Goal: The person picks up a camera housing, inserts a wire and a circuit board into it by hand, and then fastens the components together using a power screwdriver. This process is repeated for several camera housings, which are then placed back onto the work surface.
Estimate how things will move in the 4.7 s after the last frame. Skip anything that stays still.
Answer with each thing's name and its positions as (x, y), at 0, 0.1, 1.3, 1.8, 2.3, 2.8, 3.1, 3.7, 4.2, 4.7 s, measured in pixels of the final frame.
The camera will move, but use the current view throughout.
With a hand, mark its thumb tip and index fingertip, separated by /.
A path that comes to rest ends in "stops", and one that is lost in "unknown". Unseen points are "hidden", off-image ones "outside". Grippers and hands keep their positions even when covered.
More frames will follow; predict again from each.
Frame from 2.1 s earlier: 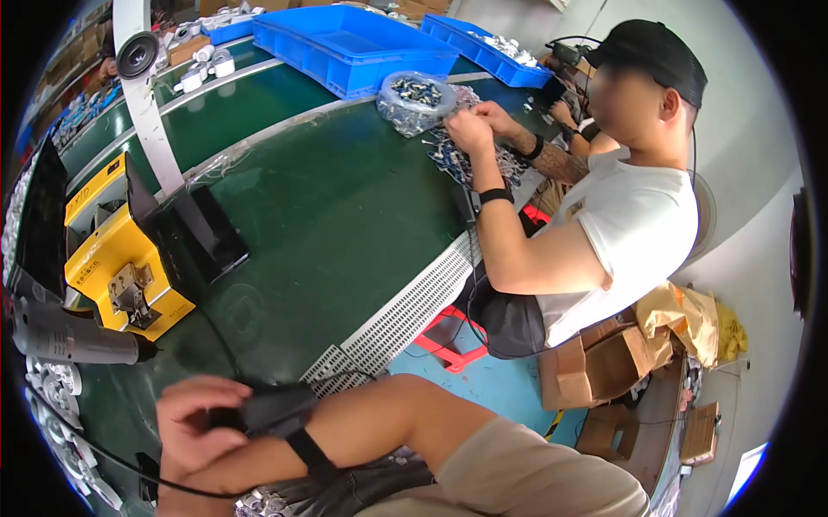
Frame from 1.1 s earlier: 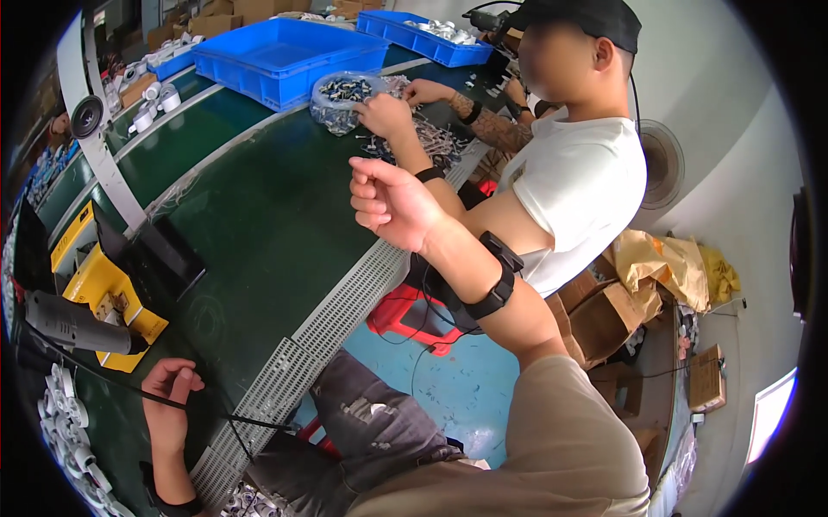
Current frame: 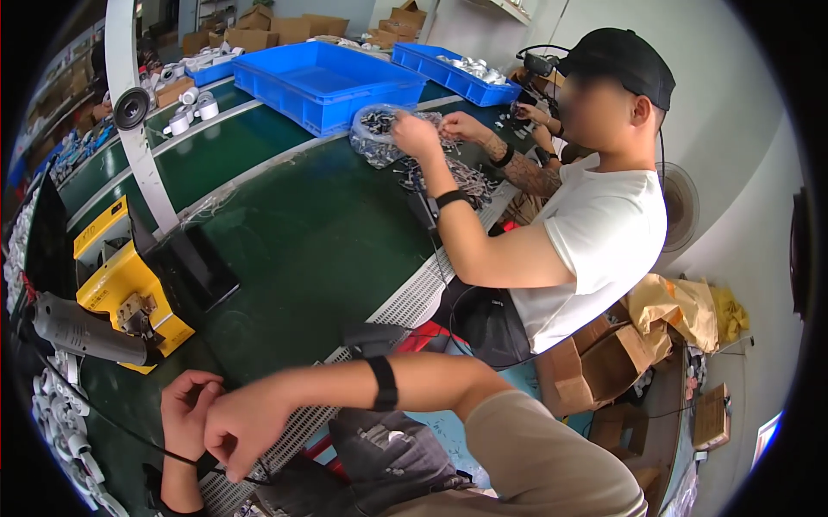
left hand: (215, 387)/(218, 384) (207, 389)/(201, 377) (200, 392)/(196, 379) (200, 394)/(195, 380) (200, 393)/(195, 380) (200, 394)/(195, 381) (201, 392)/(196, 381) (204, 394)/(199, 378) stops
right hand: (231, 471)/(234, 455) (211, 454)/(224, 447) (208, 450)/(216, 456) (209, 452)/(215, 457) (210, 452)/(216, 457) stops

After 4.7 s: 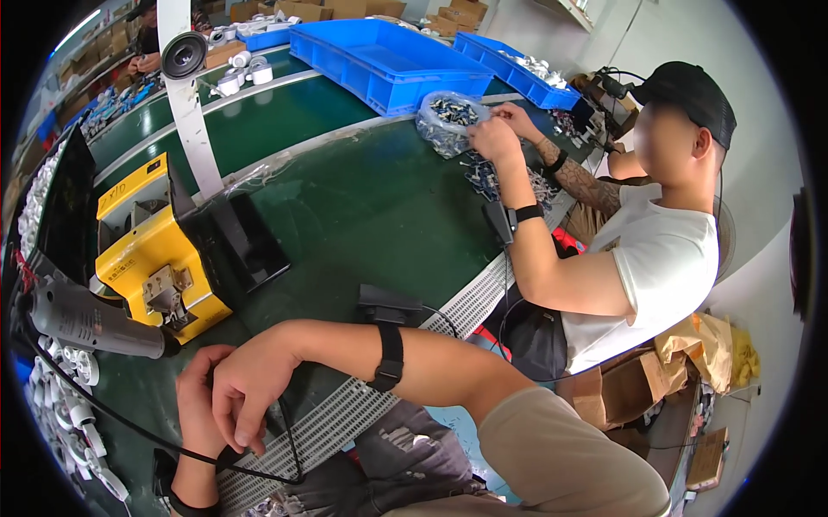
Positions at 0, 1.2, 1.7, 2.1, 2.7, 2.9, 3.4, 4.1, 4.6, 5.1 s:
grey corded power screwdriver: (94, 323) (94, 323) (94, 323) (97, 350) (80, 363) (90, 372) (92, 381) (90, 373) (79, 369) (84, 357)
left hand: (242, 379)/(230, 356) (252, 379)/(240, 352) (144, 354)/(109, 342) (182, 368)/(140, 348) (156, 388)/(120, 362) (143, 395)/(118, 362) (130, 400)/(105, 365) (145, 398)/(110, 366) (140, 393)/(111, 370) (173, 392)/(128, 366)
right hand: (246, 447)/(249, 452) (260, 441)/(260, 445) (234, 418)/(228, 415) (209, 389)/(216, 358) (207, 395)/(218, 382) (212, 396)/(219, 389) (211, 401)/(217, 398) (212, 403)/(210, 393) (213, 404)/(209, 393) (223, 394)/(219, 383)

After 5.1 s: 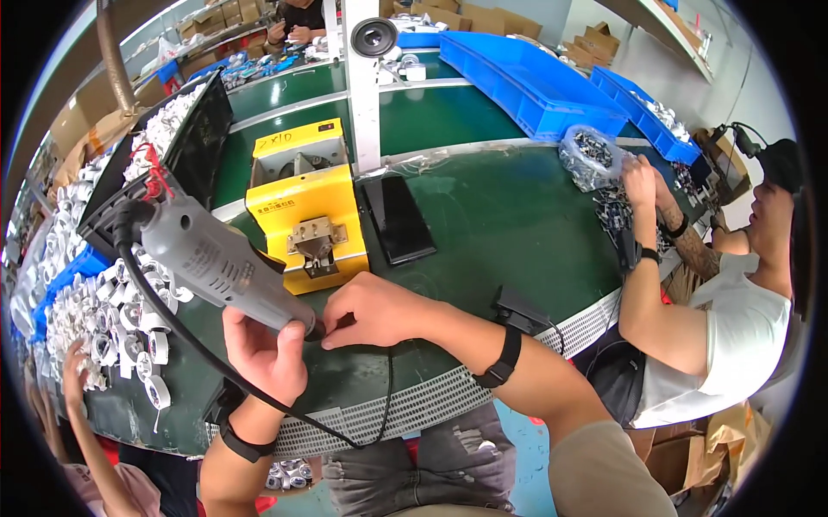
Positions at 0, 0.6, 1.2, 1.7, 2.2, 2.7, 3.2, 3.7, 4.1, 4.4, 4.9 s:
grey corded power screwdriver: (222, 265) (222, 271) (278, 231) (275, 225) (277, 224) (281, 232) (204, 252) (213, 261) (215, 278) stops
left hand: (295, 327)/(253, 291) (293, 334)/(258, 288) (336, 313)/(291, 275) (341, 304)/(294, 264) (339, 304)/(300, 267) (340, 307)/(317, 283) (261, 298)/(257, 258) (253, 297)/(251, 255) (233, 305)/(234, 254) (234, 310)/(234, 255) (243, 312)/(238, 257)
right hand: (333, 346)/(332, 336) (335, 349)/(334, 339) (349, 339)/(353, 324) (346, 327)/(342, 306) (342, 323)/(341, 308) (341, 328)/(340, 310) (333, 337)/(335, 328) (331, 337)/(330, 327) (324, 341)/(326, 332) stops

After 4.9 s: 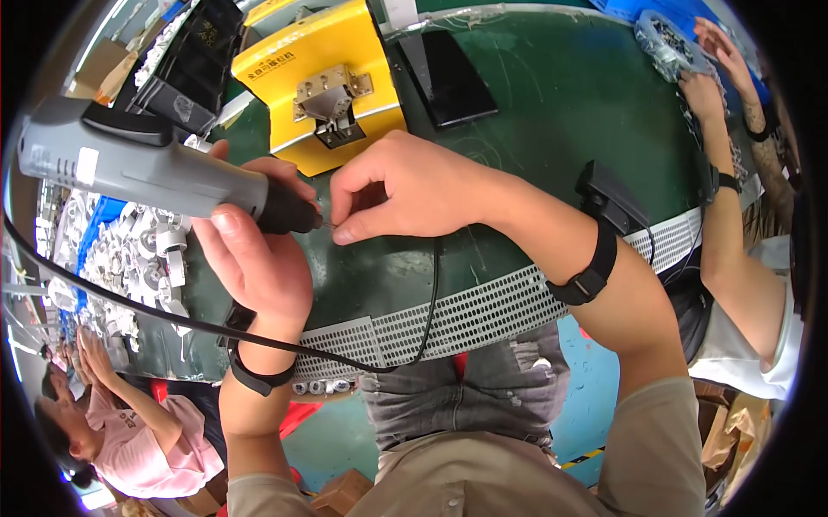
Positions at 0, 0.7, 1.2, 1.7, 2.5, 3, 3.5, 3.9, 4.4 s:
grey corded power screwdriver: (155, 168) (172, 140) (321, 60) (350, 65) (379, 54) (333, 92) (303, 128) (277, 140) (302, 127)
small white plastic piece: hidden (480, 19) (497, 46) (230, 505) hidden hidden hidden hidden hidden
left hand: (209, 212)/(216, 144) (267, 192)/(252, 142) (363, 148)/(335, 125) (383, 150)/(351, 142) (400, 164)/(364, 128) (389, 189)/(359, 155) (395, 223)/(390, 190) (388, 221)/(387, 183) (380, 204)/(377, 175)
right hand: (346, 241)/(348, 226) (357, 225)/(351, 210) (493, 46)/(492, 34) (304, 495)/(264, 477) unknown

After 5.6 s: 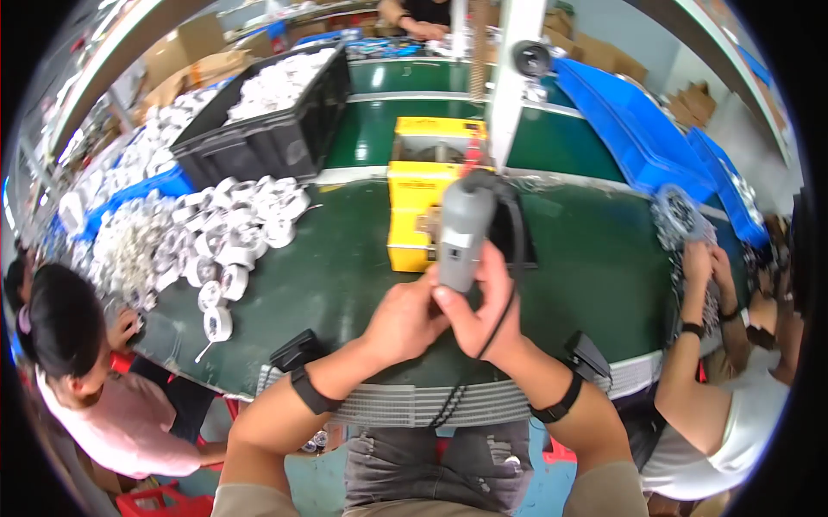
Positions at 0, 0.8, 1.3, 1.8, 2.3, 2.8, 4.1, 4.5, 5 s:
grey corded power screwdriver: (462, 235) (502, 244) (495, 241) (503, 239) (424, 241) (398, 257) (407, 249) (442, 248) (398, 181)
left hand: (451, 314)/(454, 268) (461, 319)/(460, 293) (461, 324)/(454, 309) (464, 323)/(457, 313) (442, 320)/(445, 312) (434, 328)/(439, 288) (439, 325)/(451, 289) (451, 332)/(457, 310) (442, 264)/(437, 255)
right hand: (444, 289)/(466, 234) (461, 294)/(484, 244) (458, 296)/(483, 236) (468, 290)/(492, 233) (439, 300)/(466, 228) (411, 311)/(445, 244) (420, 303)/(451, 237) (432, 305)/(464, 236) (515, 148)/(551, 126)

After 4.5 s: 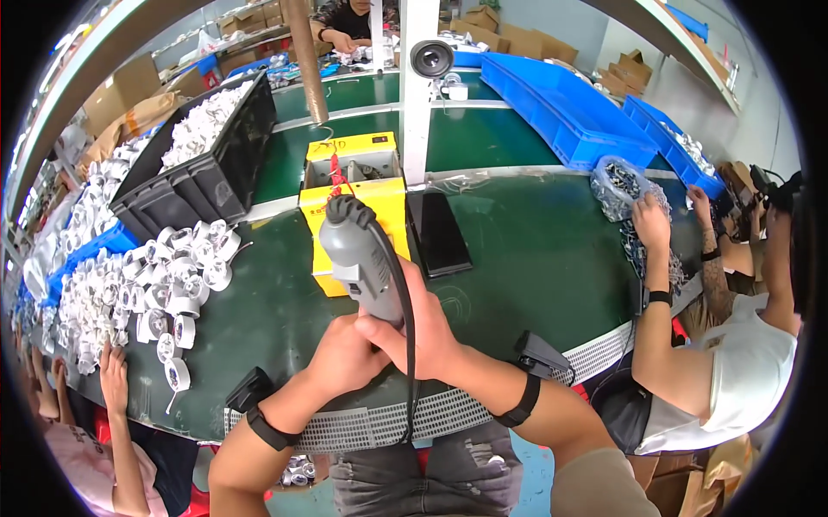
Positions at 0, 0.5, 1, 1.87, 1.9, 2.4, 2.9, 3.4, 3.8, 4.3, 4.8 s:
grey corded power screwdriver: (365, 265) (315, 208) (296, 175) (333, 244) (332, 247) (312, 249) (318, 248) (294, 248) (301, 247) (345, 241) (328, 229)
round white camera housing: hidden hidden hidden hidden hidden hidden (540, 205) (540, 205) (540, 205) (540, 205) (491, 218)
left hand: (394, 346)/(395, 324) (373, 280)/(369, 272) (364, 276)/(361, 266) (374, 313)/(370, 305) (373, 312)/(371, 304) (371, 307)/(354, 303) (376, 307)/(358, 304) (352, 298)/(340, 296) (365, 301)/(350, 297) (378, 303)/(362, 298) (398, 332)/(381, 329)
right hand: (359, 324)/(380, 250) (411, 152)/(449, 122) (457, 82)/(496, 82) (335, 296)/(366, 231) (334, 299)/(363, 233) (408, 221)/(405, 207) (405, 230)/(403, 216) (400, 221)/(397, 219) (405, 219)/(407, 218) (420, 134)/(429, 120) (493, 213)/(500, 198)

